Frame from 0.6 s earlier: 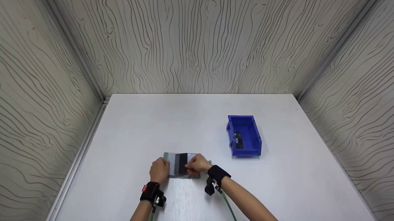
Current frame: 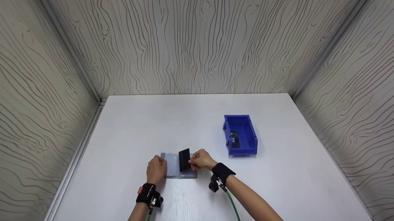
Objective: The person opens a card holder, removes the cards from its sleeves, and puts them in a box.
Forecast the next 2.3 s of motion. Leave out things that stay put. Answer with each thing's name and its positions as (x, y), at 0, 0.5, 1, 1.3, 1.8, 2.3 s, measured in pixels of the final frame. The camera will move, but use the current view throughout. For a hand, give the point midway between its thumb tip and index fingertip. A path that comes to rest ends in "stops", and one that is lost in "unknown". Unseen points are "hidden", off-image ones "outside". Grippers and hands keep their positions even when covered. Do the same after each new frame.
black card: (184, 160) (211, 143) (239, 136) (240, 136) (235, 138) (235, 139)
right hand: (195, 168) (220, 153) (247, 144) (251, 144) (244, 144) (245, 147)

